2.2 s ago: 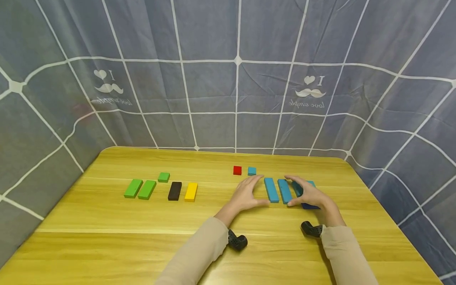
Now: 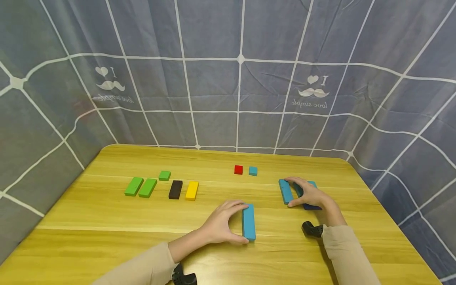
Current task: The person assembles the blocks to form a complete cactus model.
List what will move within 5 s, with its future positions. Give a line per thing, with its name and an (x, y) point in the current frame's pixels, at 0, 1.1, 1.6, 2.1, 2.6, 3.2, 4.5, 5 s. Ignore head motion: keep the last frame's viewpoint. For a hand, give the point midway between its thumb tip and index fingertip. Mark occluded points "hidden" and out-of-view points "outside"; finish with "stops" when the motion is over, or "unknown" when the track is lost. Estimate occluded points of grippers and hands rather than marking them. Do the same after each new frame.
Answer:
long light blue block: (249, 222) (239, 252) (240, 256) (240, 256) (240, 258) stops
long light blue block: (286, 192) (286, 192) (286, 191) (281, 190) (253, 199) (242, 212) (242, 216) (241, 218)
left hand: (247, 223) (239, 255) (238, 259) (238, 260) (238, 262) (238, 263) (240, 251) (239, 241)
right hand: (284, 192) (285, 191) (285, 191) (279, 189) (251, 199) (238, 213) stops

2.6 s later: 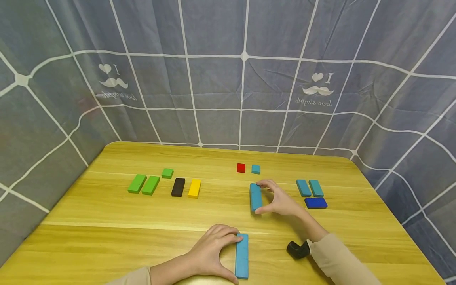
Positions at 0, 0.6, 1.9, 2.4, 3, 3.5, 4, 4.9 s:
long light blue block: (256, 198) (244, 211) (244, 214) (243, 217) (243, 219) stops
left hand: (239, 260) (240, 261) (242, 249) (241, 239) stops
right hand: (253, 197) (240, 211) (243, 207) (241, 210) (241, 214) (241, 214) (241, 214) (258, 168)

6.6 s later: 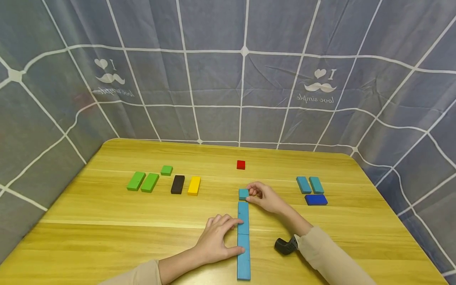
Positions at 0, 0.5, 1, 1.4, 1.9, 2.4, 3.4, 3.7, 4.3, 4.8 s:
dark blue block: (316, 199) (316, 199) (316, 199) (316, 199) (316, 199) (316, 200) (316, 200) (314, 200) (273, 209) (261, 212)
right hand: (244, 194) (244, 195) (245, 195) (244, 196) (246, 194) (288, 185) (321, 200) (318, 200) (278, 209) (265, 214)

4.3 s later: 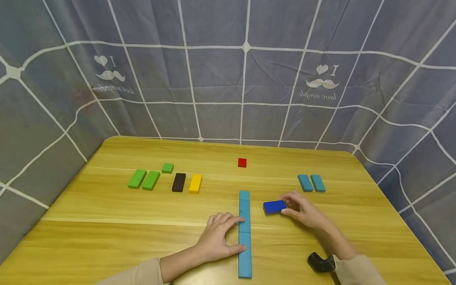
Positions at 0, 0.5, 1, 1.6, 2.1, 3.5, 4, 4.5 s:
dark blue block: (274, 207) (263, 210) (260, 213) stops
short light blue block: (318, 183) (318, 183) (318, 183) (318, 183) (318, 183) (318, 181) (301, 172) (273, 189)
right hand: (279, 206) (266, 212) (264, 215) (265, 213) (305, 178) (318, 181) (300, 172) (272, 189)

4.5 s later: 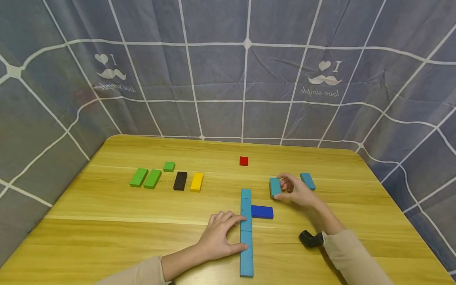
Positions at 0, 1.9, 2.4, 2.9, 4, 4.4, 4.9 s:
short light blue block: (275, 188) (269, 197) stops
short light blue block: (308, 181) (308, 181) (308, 181) (308, 181) (307, 180) (286, 171) (268, 174)
right hand: (274, 188) (268, 195) (269, 193) (300, 173) (307, 179) (287, 171) (268, 175)

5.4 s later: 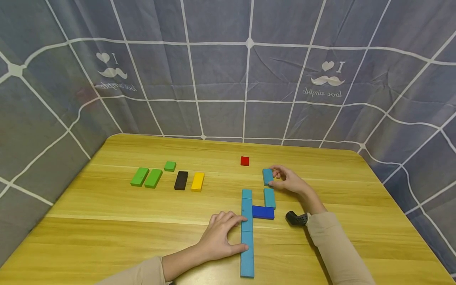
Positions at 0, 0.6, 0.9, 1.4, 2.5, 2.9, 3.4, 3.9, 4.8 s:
yellow block: (197, 181) (197, 181) (197, 181) (197, 181) (197, 181) (197, 181) (197, 181) (198, 181) (235, 173)
left hand: (247, 233) (247, 234) (247, 234) (247, 233) (247, 234) (245, 229) (200, 177) (196, 181) (233, 174)
right hand: (268, 176) (267, 178) (267, 178) (267, 179) (269, 189) stops

